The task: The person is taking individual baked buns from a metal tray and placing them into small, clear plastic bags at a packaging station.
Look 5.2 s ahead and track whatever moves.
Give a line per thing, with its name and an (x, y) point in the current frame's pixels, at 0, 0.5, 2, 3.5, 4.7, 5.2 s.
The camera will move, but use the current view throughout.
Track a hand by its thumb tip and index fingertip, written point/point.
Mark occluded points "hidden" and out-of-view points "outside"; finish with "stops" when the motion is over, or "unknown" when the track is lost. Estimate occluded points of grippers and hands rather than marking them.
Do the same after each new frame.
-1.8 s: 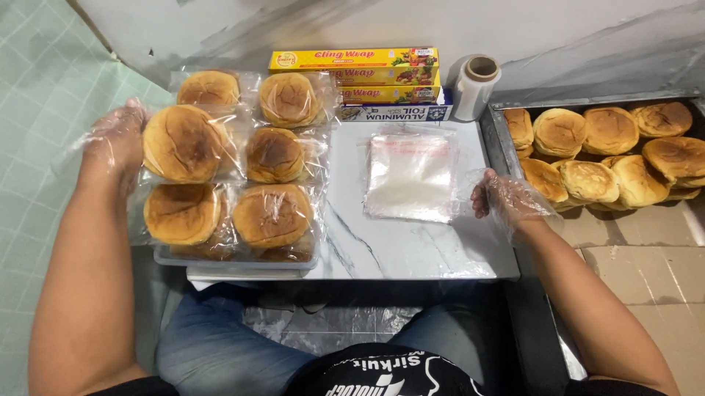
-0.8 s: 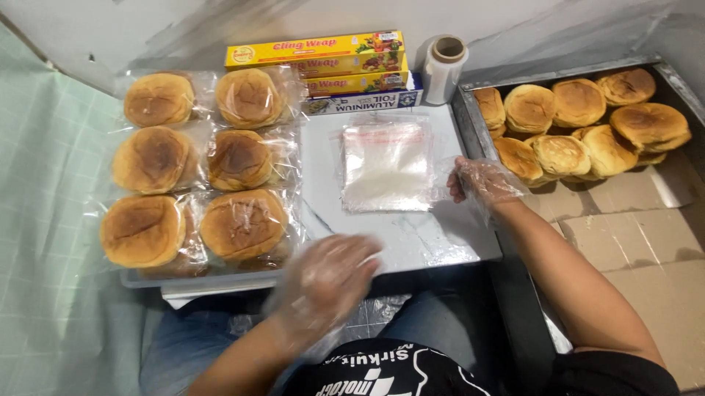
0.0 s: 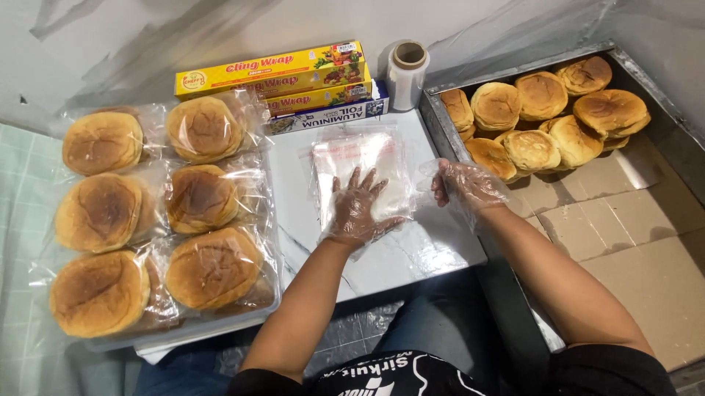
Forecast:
small clear plastic bag: (359, 181) (361, 179) (379, 196) (402, 225) (409, 247) (403, 258)
left hand: (404, 220)/(386, 182) (400, 219)/(390, 185) (369, 180)/(357, 163) (376, 187)/(369, 193) (375, 195)/(372, 199) (374, 200)/(372, 203)
right hand: (437, 160)/(430, 187) (439, 161)/(431, 189) (426, 191)/(420, 166) (441, 190)/(440, 195) (431, 202)/(436, 208) (419, 244)/(418, 241)

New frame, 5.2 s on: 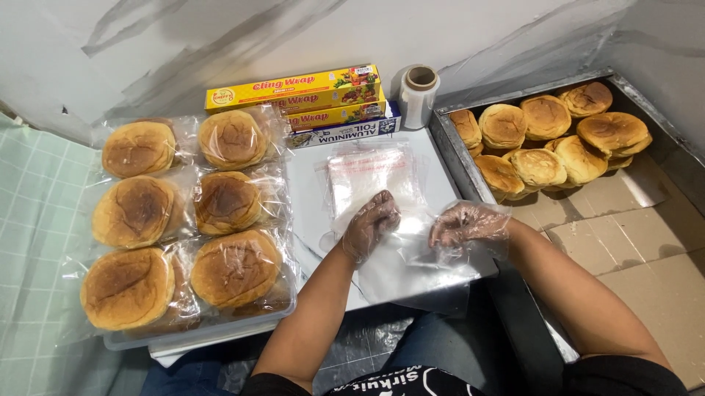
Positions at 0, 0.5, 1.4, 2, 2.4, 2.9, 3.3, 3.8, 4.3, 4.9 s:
small clear plastic bag: (420, 259) (434, 259) (421, 253) (424, 263) (419, 261) (421, 265) (421, 263) (420, 236) (418, 231) (428, 239)
left hand: (392, 204)/(390, 207) (411, 216)/(415, 232) (399, 216)/(399, 232) (407, 218)/(405, 236) (405, 213)/(403, 235) (406, 214)/(405, 233) (404, 216)/(405, 227) (395, 206)/(397, 217) (394, 205)/(405, 209) (396, 207)/(410, 216)
right hand: (436, 245)/(434, 243) (451, 209)/(465, 219) (434, 218)/(443, 236) (435, 244)/(451, 254) (442, 242)/(455, 249) (448, 261)/(449, 265) (438, 243)/(442, 248) (433, 183)/(428, 201) (459, 159)/(458, 150) (558, 196)/(566, 202)

